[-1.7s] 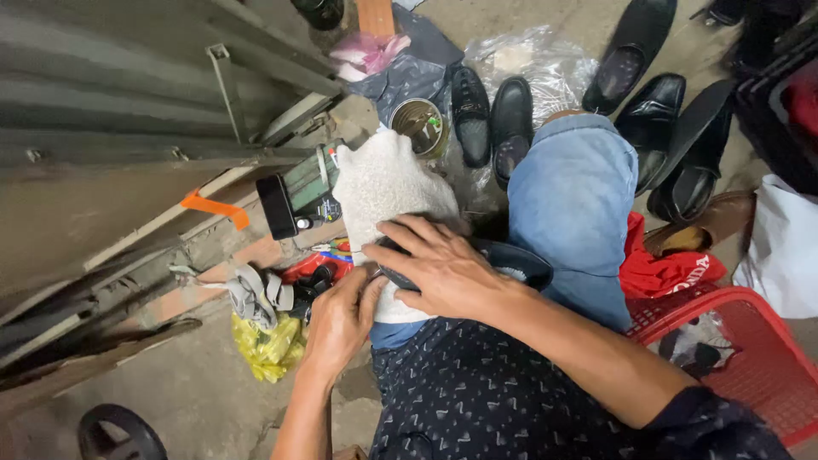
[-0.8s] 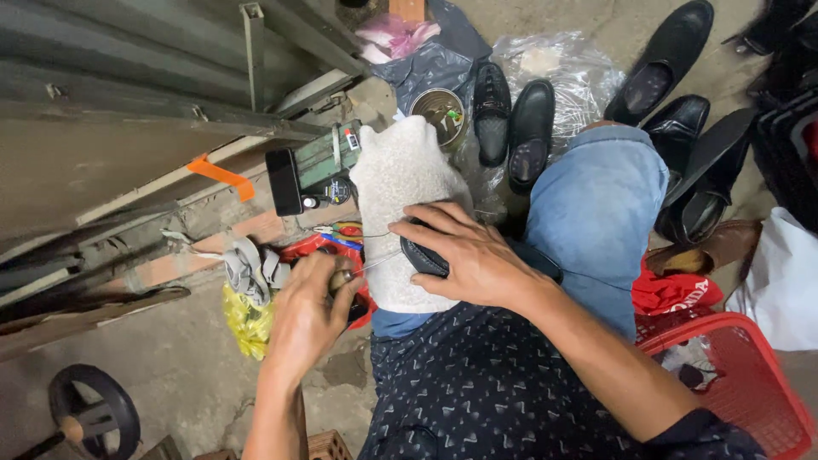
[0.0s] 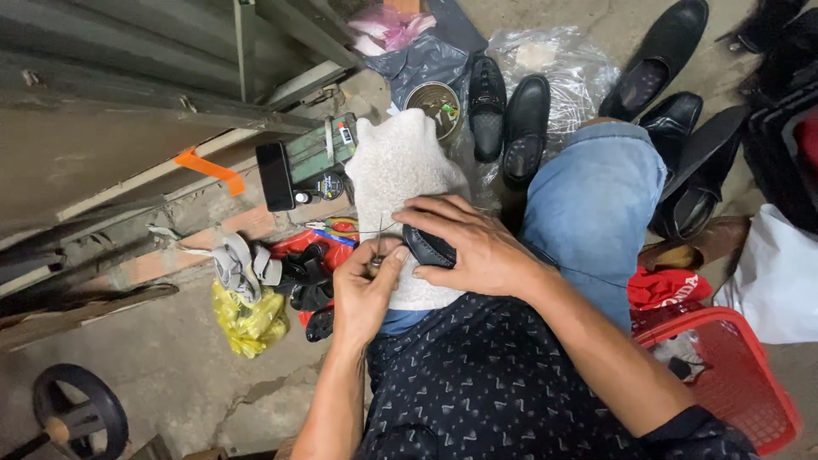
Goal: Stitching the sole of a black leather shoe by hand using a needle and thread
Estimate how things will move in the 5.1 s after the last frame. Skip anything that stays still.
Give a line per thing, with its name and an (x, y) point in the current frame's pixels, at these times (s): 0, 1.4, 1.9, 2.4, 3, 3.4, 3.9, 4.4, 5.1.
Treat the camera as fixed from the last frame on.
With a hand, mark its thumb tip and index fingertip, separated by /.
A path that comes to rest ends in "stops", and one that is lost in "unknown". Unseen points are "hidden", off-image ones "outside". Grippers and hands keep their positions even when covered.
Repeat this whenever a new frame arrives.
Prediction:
black leather loafer with metal buckle: (470, 256) (461, 255) (460, 256) (456, 259) (460, 255) (466, 263) (466, 263) (430, 277) (435, 293)
wooden-handled stitching awl: (376, 261) (327, 259) (381, 262) (378, 261) (254, 293) (357, 239) (360, 246) (367, 276) (338, 341)
black sewing thread: (381, 233) (375, 233) (382, 235) (382, 230) (371, 254) (378, 259) (388, 267) (382, 257) (361, 292)
left hand: (402, 251)/(403, 248) (328, 247)/(339, 255) (401, 252)/(400, 240) (377, 236)/(393, 251) (269, 278)/(273, 274) (388, 225)/(384, 202) (390, 232)/(402, 219) (389, 267)/(390, 256) (345, 332)/(338, 363)
right hand: (418, 274)/(398, 217) (416, 273)/(395, 218) (416, 275)/(395, 218) (412, 274)/(391, 220) (459, 277)/(459, 213) (579, 334)/(557, 316) (726, 290)/(747, 249) (398, 298)/(378, 236) (399, 291)/(391, 249)

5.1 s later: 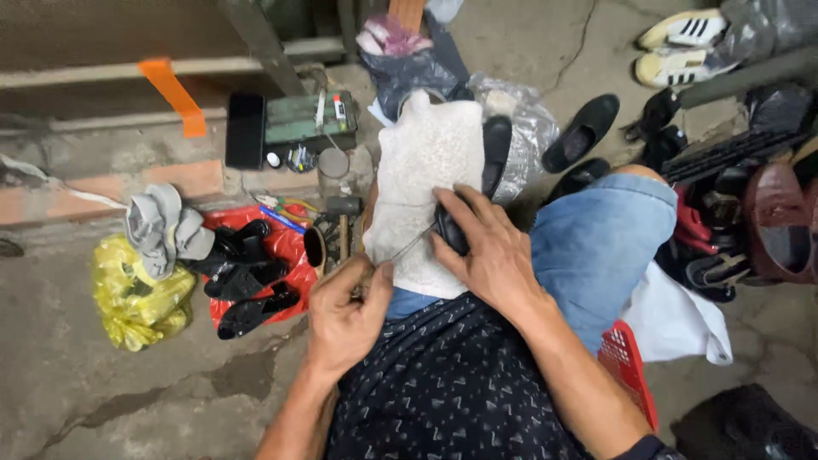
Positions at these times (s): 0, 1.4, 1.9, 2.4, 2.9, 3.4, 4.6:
black leather loafer with metal buckle: (470, 245) (491, 209) (493, 222) (486, 252) (488, 253) stops
wooden-handled stitching awl: (373, 277) (403, 160) (413, 192) (359, 188) (397, 201) (394, 198) (439, 204)
black sewing thread: (412, 226) (451, 148) (444, 172) (444, 161) (438, 180) (449, 174) (462, 182)
left hand: (384, 267)/(367, 302) (432, 165)/(386, 98) (443, 199)/(412, 132) (365, 186)/(377, 192) (423, 198)/(425, 177) (398, 190)/(404, 185) (448, 210)/(460, 178)
right hand: (434, 240)/(438, 195) (464, 194)/(471, 138) (506, 215)/(510, 166) (546, 274)/(534, 257) (549, 275)/(535, 263) (529, 283)/(523, 281) (534, 287)/(530, 290)

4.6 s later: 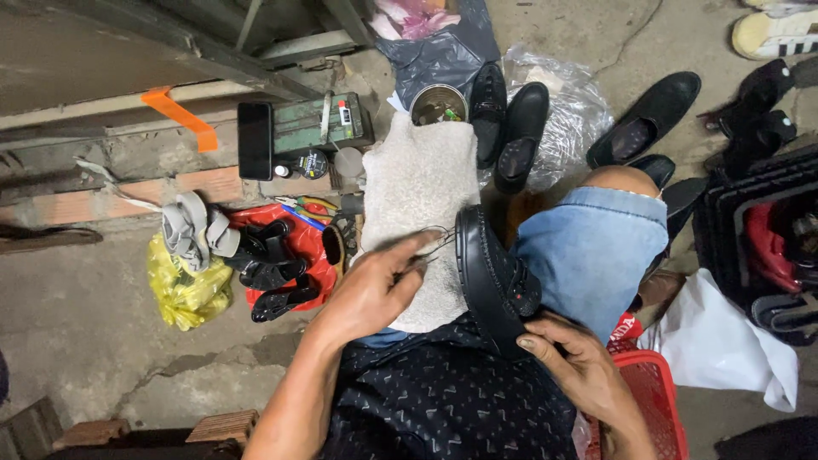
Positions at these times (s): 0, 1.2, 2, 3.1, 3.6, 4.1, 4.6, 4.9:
black leather loafer with metal buckle: (496, 284) (492, 276) (499, 288) (495, 289) (488, 295) (475, 268) (505, 271) (512, 285)
wooden-handled stitching awl: (409, 266) (293, 285) (156, 309) (404, 243) (408, 240) (399, 241) (333, 224) (328, 229)
black sewing thread: (437, 240) (411, 228) (409, 237) (438, 224) (440, 224) (422, 229) (430, 232) (430, 232)
left hand: (417, 275)/(438, 233) (305, 271)/(319, 270) (171, 286)/(171, 295) (423, 233)/(443, 231) (428, 228)/(443, 233) (407, 255)/(406, 221) (334, 241)/(336, 218) (341, 225)/(338, 220)
right hand: (525, 343)/(522, 343) (522, 336)/(515, 327) (658, 363)/(668, 345) (535, 320)/(530, 305) (542, 330)/(530, 310) (446, 265)/(482, 181) (509, 256)/(526, 184) (496, 247)/(514, 182)

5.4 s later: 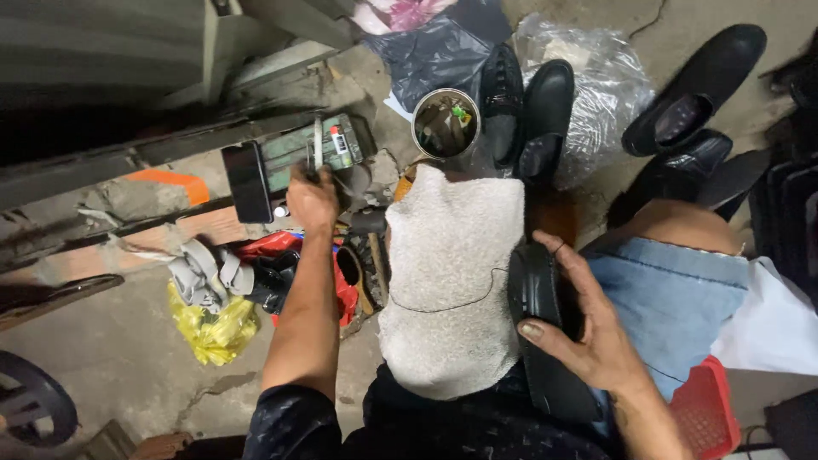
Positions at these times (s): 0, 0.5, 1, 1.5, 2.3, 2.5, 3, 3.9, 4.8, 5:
black leather loafer with metal buckle: (547, 328) (542, 328) (531, 350) (527, 355) (547, 348) (545, 355) (549, 332) (592, 388) (596, 441) (578, 442)
wooden-handled stitching awl: (309, 179) (359, 293) (403, 316) (418, 317) (386, 340) (390, 334) (318, 308) (394, 389) outside outside
thin knife with white-wrapped handle: (317, 143) (445, 285) (495, 359) (480, 374) (440, 344) (419, 363) (314, 286) hidden hidden hidden
left hand: (324, 170)/(308, 170) (407, 290)/(406, 270) (416, 316)/(417, 282) (413, 328)/(422, 305) (386, 349)/(390, 328) (407, 323)/(395, 289) (333, 289)/(334, 282) (403, 402)/(396, 352) outside outside
right hand: (521, 326)/(542, 241) (528, 321)/(556, 246) (488, 314)/(495, 296) (481, 322)/(486, 305) (484, 316)/(487, 300) (467, 327)/(469, 311) (497, 331)/(534, 254) outside/(635, 323) outside/(635, 439) outside/(597, 435)

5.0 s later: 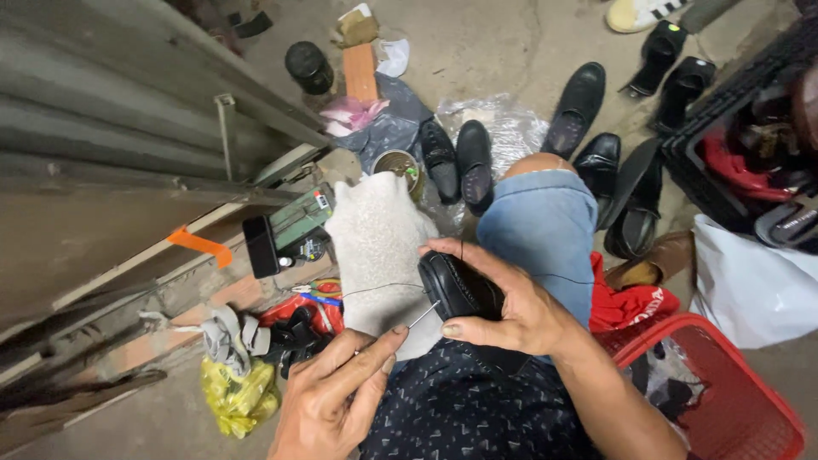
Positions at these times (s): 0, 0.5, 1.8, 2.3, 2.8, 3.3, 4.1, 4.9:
black leather loafer with metal buckle: (470, 307) (457, 304) (437, 305) (437, 305) (437, 305) (433, 299) (417, 296) (424, 285)
wooden-handled stitching awl: (401, 333) (362, 291) (342, 297) (336, 305) (334, 307) (330, 304) (325, 287) (342, 297)
black sewing thread: (383, 286) (383, 286) hidden (480, 350) (483, 330) hidden hidden hidden
left hand: (384, 360)/(404, 330) (350, 314)/(378, 284) (340, 308)/(366, 294) (336, 317)/(355, 299) (338, 318)/(356, 300) (349, 313)/(361, 295) (345, 297)/(362, 290) (361, 303)/(366, 292)
right hand: (447, 329)/(433, 247) (407, 283)/(399, 232) (498, 267)/(487, 225) (627, 328)/(622, 322) (529, 345)/(511, 332) (487, 332)/(473, 319) (440, 305)/(425, 302) (438, 297)/(418, 290)

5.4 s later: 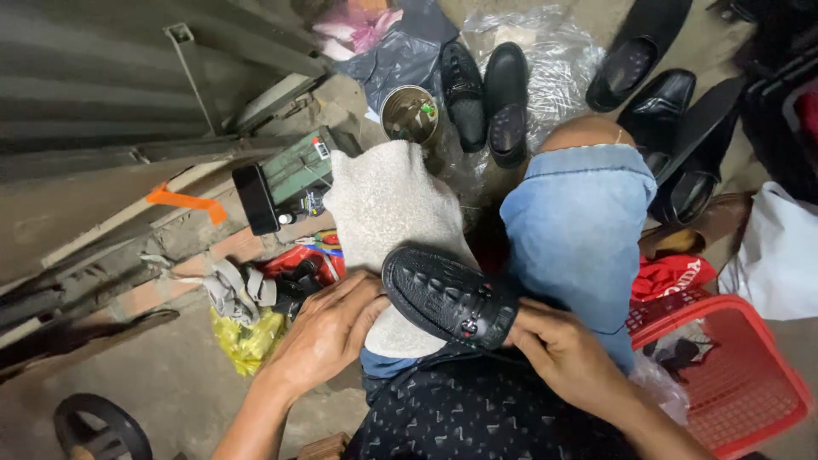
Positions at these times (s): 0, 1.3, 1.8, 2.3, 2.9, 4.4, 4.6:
black leather loafer with metal buckle: (454, 299) (451, 291) (464, 296) (459, 289) (469, 280) (492, 277) (492, 277)
wooden-handled stitching awl: (364, 299) (343, 289) (333, 301) (332, 292) (303, 342) (315, 316) (352, 268)
black sewing thread: hidden hidden (370, 281) (365, 268) (386, 274) (399, 277) (407, 273)
left hand: (387, 303)/(377, 309) (383, 289)/(347, 293) (370, 302)/(345, 307) (360, 284)/(358, 247) (311, 342)/(300, 326) (312, 286)/(303, 316) (380, 257)/(382, 279)
right hand: (511, 329)/(513, 348) (496, 325)/(496, 333) (562, 338)/(541, 320) (397, 323)/(374, 263) (419, 284)/(412, 217) (681, 343)/(672, 326) (738, 340)/(736, 338)

